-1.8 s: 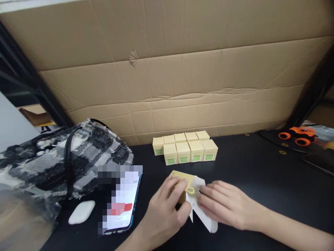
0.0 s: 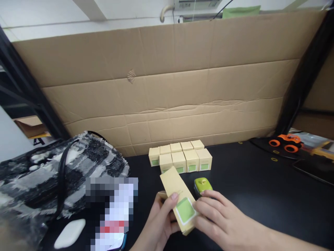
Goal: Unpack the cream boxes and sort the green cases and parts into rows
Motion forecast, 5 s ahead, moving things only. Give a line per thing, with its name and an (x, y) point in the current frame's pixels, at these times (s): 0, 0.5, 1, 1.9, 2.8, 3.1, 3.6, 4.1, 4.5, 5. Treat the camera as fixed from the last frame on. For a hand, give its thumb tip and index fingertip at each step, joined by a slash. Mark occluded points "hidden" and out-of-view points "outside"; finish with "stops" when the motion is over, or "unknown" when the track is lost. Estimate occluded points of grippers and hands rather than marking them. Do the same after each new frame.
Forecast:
cream cardboard box: (178, 200) (183, 210) (214, 183) (250, 151) stops
green case lid: (202, 185) (202, 185) (202, 185) (203, 175) (199, 216) (196, 219) (198, 224) (198, 225) (208, 240) (217, 199)
clear plastic case base: (197, 192) (197, 192) (197, 192) (178, 198) (164, 193) stops
white rounded insert: hidden hidden hidden (199, 183) (196, 217) (195, 229) (196, 234) (196, 235) (203, 249) (204, 202)
yellow plastic loop: (204, 182) (204, 182) (204, 182) (209, 167) hidden hidden hidden hidden hidden (229, 194)
left hand: (177, 189)/(176, 192) (184, 197)/(169, 186) (177, 191)/(177, 191) (180, 210)/(178, 190) (202, 220)/(197, 206) (212, 233)/(190, 188) (206, 244)/(190, 187) (202, 250)/(187, 185) outside/(192, 191) (210, 221)/(191, 178)
right hand: (204, 219)/(195, 222) (201, 244)/(193, 237) unknown

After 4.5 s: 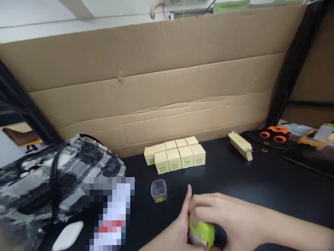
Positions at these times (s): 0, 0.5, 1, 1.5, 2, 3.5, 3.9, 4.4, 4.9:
cream cardboard box: (198, 155) (198, 155) (198, 155) (198, 155) (198, 155) (198, 155) (198, 155) (205, 152) (193, 190)
green case lid: (202, 231) (209, 192) (212, 174) (204, 193) (199, 188) (204, 177) stops
white rounded insert: (196, 240) (198, 196) (185, 184) (177, 185) stops
yellow plastic loop: hidden (218, 187) (221, 172) (211, 185) (207, 185) (214, 174) (232, 164) stops
left hand: outside/(187, 187) (202, 213)/(186, 174) (187, 190)/(188, 180) (201, 188)/(196, 185) (196, 188)/(192, 175) (207, 201)/(203, 192) (208, 216)/(211, 207) (197, 201)/(203, 191) (192, 200)/(191, 171)
right hand: outside/(198, 239) (215, 215)/(207, 189) (212, 183)/(211, 171) (211, 208)/(202, 187) (205, 187)/(207, 188) (211, 179)/(209, 180) (211, 156)/(208, 151) (212, 158)/(197, 148) (208, 204)/(207, 187)

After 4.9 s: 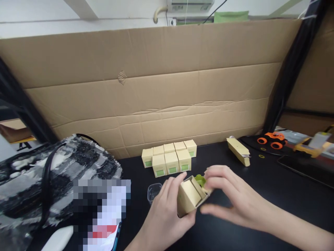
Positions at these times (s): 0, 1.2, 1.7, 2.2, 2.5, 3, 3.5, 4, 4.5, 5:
cream cardboard box: (191, 196) (171, 169) (184, 191) (187, 192) (185, 197) (236, 129) (252, 148) stops
green case lid: hidden (211, 208) (212, 204) (213, 200) (213, 200) (213, 200) (212, 204) (199, 227) (210, 182) (214, 178)
clear plastic case base: hidden (210, 218) hidden hidden hidden (211, 215) (209, 215) (199, 242) (190, 227) (155, 209)
yellow plastic loop: hidden (212, 199) hidden hidden hidden (212, 199) (212, 199) (198, 217) (210, 172) (203, 182)
left hand: (189, 206)/(189, 176) (171, 176)/(158, 165) (186, 184)/(184, 183) (185, 180)/(182, 179) (189, 184)/(172, 175) (198, 211)/(197, 188) (212, 227)/(205, 193) (197, 247)/(187, 205) outside/(187, 213) (147, 218)/(158, 195)
right hand: (206, 211)/(205, 193) (217, 195)/(216, 198) (213, 216)/(196, 208) (220, 235)/(216, 233) (206, 232)/(196, 233) (242, 132)/(241, 132) (240, 137)/(234, 135) (201, 214)/(198, 219) (211, 174)/(209, 180) (213, 170)/(210, 174)

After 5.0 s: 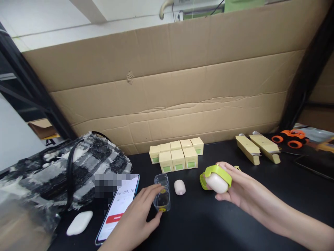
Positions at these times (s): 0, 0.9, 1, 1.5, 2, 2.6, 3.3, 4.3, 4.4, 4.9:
green case lid: (219, 174) (196, 204) (193, 202) (196, 214) (195, 214) (196, 210) (214, 172) (208, 192) (206, 193) (202, 201)
clear plastic case base: (162, 201) (158, 194) stops
white rounded insert: (217, 183) (200, 213) (198, 216) (196, 228) (196, 229) (195, 224) (194, 211) (187, 182) stops
yellow plastic loop: (209, 177) (196, 194) (192, 190) (198, 202) (196, 201) (199, 198) hidden (207, 195) (205, 196) (201, 199)
left hand: (155, 208)/(164, 188) (201, 214)/(201, 206) (200, 210)/(200, 202) (209, 229)/(197, 191) (214, 232)/(192, 186) (208, 232)/(201, 197) (201, 229)/(198, 200) (199, 189)/(208, 188) (200, 193)/(207, 189) (214, 225)/(198, 194)
right hand: (219, 167)/(216, 171) (204, 229)/(189, 212) (204, 222)/(192, 211) (211, 232)/(193, 215) (217, 232)/(195, 220) (211, 231)/(198, 219) (215, 186)/(214, 167) (212, 210)/(205, 185) (212, 211)/(205, 189) (203, 209)/(201, 216)

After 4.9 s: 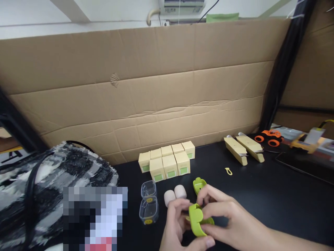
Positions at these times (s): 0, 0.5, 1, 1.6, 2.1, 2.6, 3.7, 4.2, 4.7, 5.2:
cream cardboard box: (183, 163) (183, 163) (183, 163) (183, 163) (183, 163) (183, 163) (183, 163) (183, 163) (182, 165) (199, 218)
green case lid: (198, 220) (202, 225) (199, 225) (205, 232) (196, 224) (201, 225) (209, 227) (214, 182) (212, 191) (212, 191)
yellow plastic loop: (197, 215) (192, 219) (188, 223) (192, 234) hidden hidden (236, 171) stops
left hand: (212, 243)/(193, 207) (216, 250)/(201, 210) (213, 247)/(197, 210) unknown
right hand: (199, 224)/(198, 232) (206, 224)/(203, 229) (201, 224)/(202, 228) (200, 242)/(198, 238) (204, 228)/(201, 235) (206, 228)/(205, 229) outside/(197, 207) (218, 194)/(206, 176) (181, 165)/(178, 156) (207, 213)/(195, 197)

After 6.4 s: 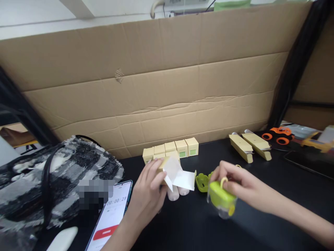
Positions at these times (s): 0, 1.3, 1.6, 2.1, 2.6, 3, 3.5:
cream cardboard box: (172, 173) (208, 165) (219, 143) (221, 148) stops
green case lid: (222, 195) (218, 211) (218, 211) (217, 212) (208, 199) (213, 229) (203, 229)
clear plastic case base: (223, 208) (217, 225) (217, 225) (217, 225) (204, 220) (199, 209) hidden
left hand: (162, 181)/(169, 178) (173, 182)/(166, 178) (204, 217)/(203, 213) (218, 250)/(202, 203) (210, 237)/(194, 200) (192, 203)/(218, 222) (216, 236)/(204, 196)
right hand: (219, 185)/(224, 189) (221, 163)/(209, 159) (219, 142)/(217, 138) (215, 201)/(212, 201) (212, 187)/(211, 191) (219, 209)/(215, 210) (216, 248)/(200, 227)

